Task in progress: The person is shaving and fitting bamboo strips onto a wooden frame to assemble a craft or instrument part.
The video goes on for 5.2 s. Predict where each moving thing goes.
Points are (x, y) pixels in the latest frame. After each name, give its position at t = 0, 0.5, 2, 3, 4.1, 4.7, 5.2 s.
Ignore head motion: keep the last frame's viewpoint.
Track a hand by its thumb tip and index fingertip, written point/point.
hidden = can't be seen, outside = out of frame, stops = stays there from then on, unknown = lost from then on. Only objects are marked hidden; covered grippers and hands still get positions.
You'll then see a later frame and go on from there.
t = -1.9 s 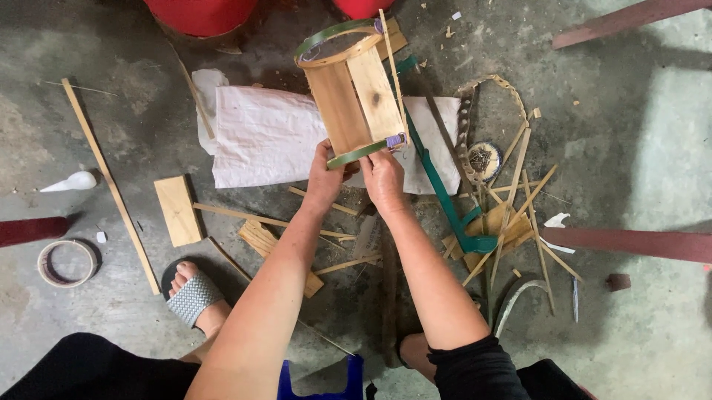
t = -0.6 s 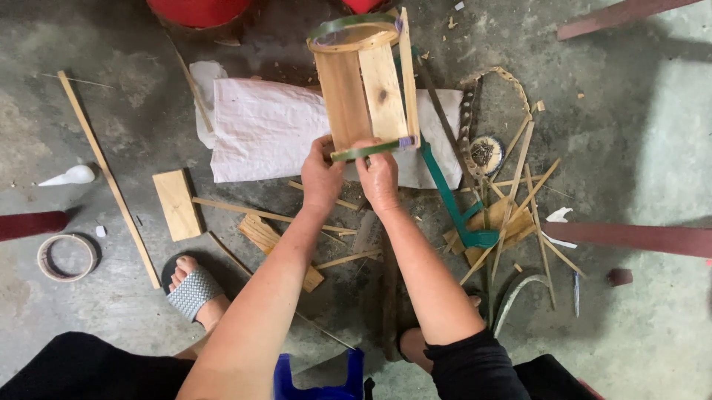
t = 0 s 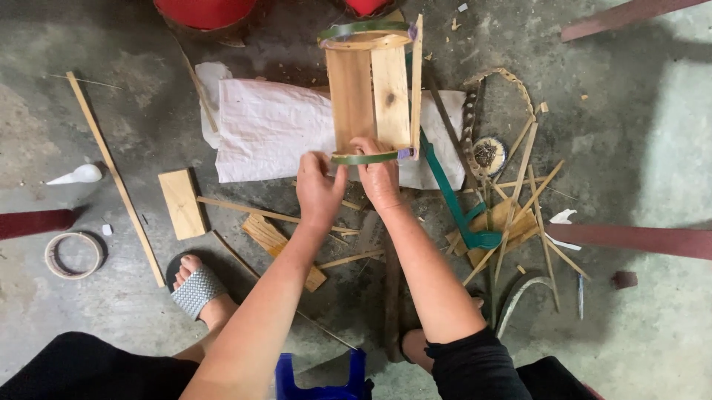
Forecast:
wooden slat frame with green bamboo hoops: (372, 93) (374, 94) (385, 96) (386, 98) (389, 95) stops
wooden-handled claw hammer: (392, 271) (392, 271) (392, 271) (392, 271) (392, 271) (401, 283) (385, 251)
left hand: (343, 166)/(328, 163) (359, 168)/(353, 163) (353, 159)/(348, 165) (354, 160)/(346, 170) (356, 155)/(348, 170) (356, 155)/(349, 167) (357, 155)/(351, 163)
right hand: (355, 150)/(350, 145) (359, 153)/(351, 147) (358, 157)/(356, 157) (359, 158)/(356, 156) (384, 245)/(407, 223) (402, 246)/(404, 238) (364, 216)/(386, 196)

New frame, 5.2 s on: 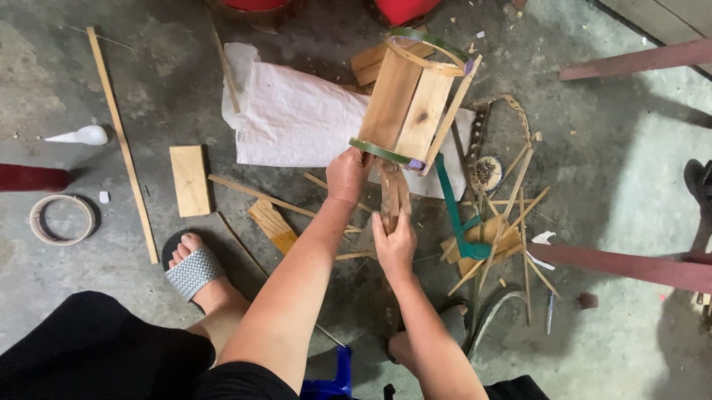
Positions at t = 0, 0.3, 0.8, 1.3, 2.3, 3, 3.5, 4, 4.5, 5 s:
wooden slat frame with green bamboo hoops: (413, 100) (412, 100) (415, 100) (413, 100) (414, 98) (423, 107) (421, 102) (390, 90) stops
left hand: (372, 154)/(365, 160) (372, 156)/(365, 159) (372, 155)/(367, 158) (372, 154)/(366, 158) (370, 154)/(366, 158) (366, 161)/(369, 158) (368, 117)/(365, 116) (355, 139)/(348, 139) (358, 148)/(358, 122) (365, 156)/(371, 148)
right hand: (374, 213)/(397, 196) (372, 205)/(394, 189) (371, 201)/(394, 190) (373, 202)/(394, 191) (373, 201)/(391, 192) (381, 204)/(395, 200) (381, 206)/(392, 204) (383, 203)/(390, 209) (375, 207)/(389, 203) (376, 215)/(389, 212)

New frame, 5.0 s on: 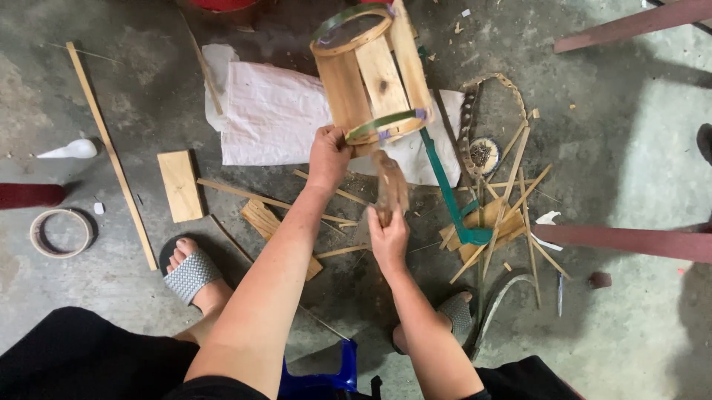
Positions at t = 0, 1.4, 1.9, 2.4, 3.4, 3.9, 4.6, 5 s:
wooden-handled claw hammer: (389, 236) (386, 263) (386, 263) (386, 263) (386, 263) (392, 266) (386, 240) (379, 240)
right hand: (368, 208)/(381, 203) (395, 146)/(390, 146) (396, 139)/(388, 153) (400, 144)/(392, 139) (376, 243)/(398, 224) (380, 244)/(397, 226) (374, 205)/(380, 218) (367, 195)/(371, 209)

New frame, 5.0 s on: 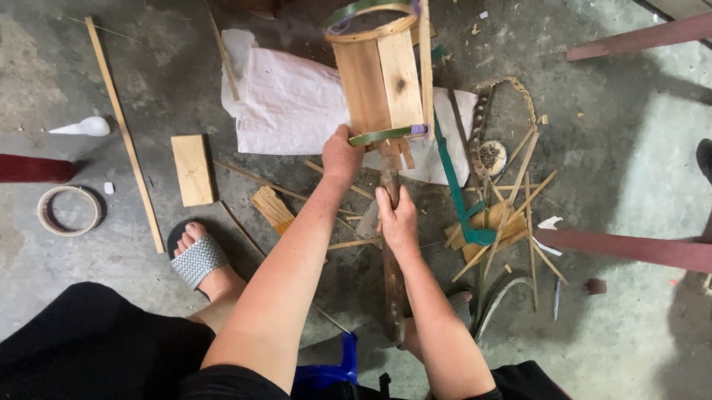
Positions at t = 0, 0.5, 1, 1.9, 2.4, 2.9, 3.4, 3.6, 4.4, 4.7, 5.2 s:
wooden slat frame with green bamboo hoops: (382, 73) (386, 72) (395, 67) stops
wooden-handled claw hammer: (392, 233) (393, 235) (398, 223) (397, 222) (402, 215) (407, 212) (406, 211) (409, 216) (398, 214) (394, 215) (391, 218)
left hand: (360, 142)/(357, 140) (364, 141)/(361, 139) (367, 130)/(365, 126) (368, 135)/(359, 120) (372, 134)/(360, 114) (375, 129)/(363, 112) (374, 131)/(362, 110) stops
right hand: (380, 189)/(383, 203) (380, 191)/(385, 205) (385, 178)/(389, 193) (387, 182)/(389, 196) (384, 179)/(392, 191) (383, 182)/(401, 177) (387, 181)/(402, 178) (401, 184)/(402, 192) (400, 176)/(394, 185) (391, 176)/(386, 182) (404, 173)/(387, 178)

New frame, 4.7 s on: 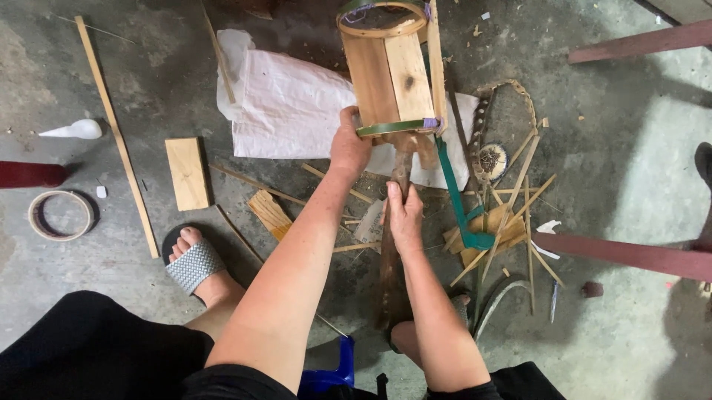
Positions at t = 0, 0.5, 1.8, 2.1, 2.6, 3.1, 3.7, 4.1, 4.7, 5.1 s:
wooden-handled claw hammer: (394, 222) (391, 226) (393, 226) (392, 241) (375, 256) stops
right hand: (392, 183)/(386, 187) (405, 180)/(387, 184) (403, 192)/(392, 191) (375, 217)/(390, 211) (399, 154)/(404, 139) (390, 152)/(387, 138) (381, 135)/(382, 131) (379, 138)/(380, 133) (376, 131)/(384, 130) (366, 228)/(389, 212)

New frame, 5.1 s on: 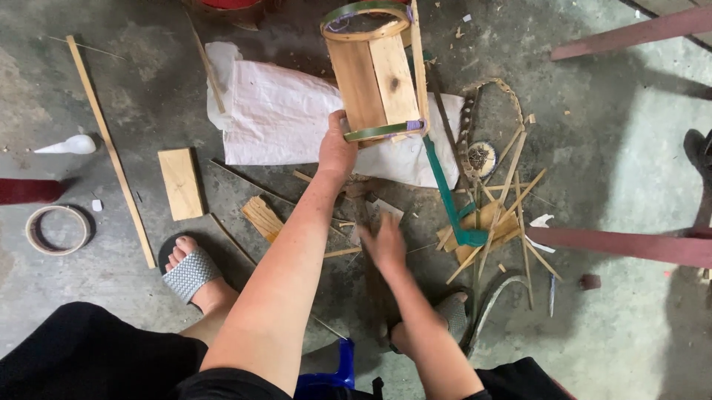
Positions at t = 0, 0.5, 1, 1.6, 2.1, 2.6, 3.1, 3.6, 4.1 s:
wooden-handled claw hammer: (369, 256) (383, 265) (379, 222) (387, 226) (385, 224) (393, 228) (392, 225) stops
right hand: (358, 230)/(380, 213) (374, 234)/(386, 216) (376, 186)/(383, 191) (372, 192)/(385, 191) (366, 196)/(385, 186) (373, 194)/(392, 186) (379, 194)/(390, 190) (377, 187)/(388, 192) (374, 186)/(383, 192)

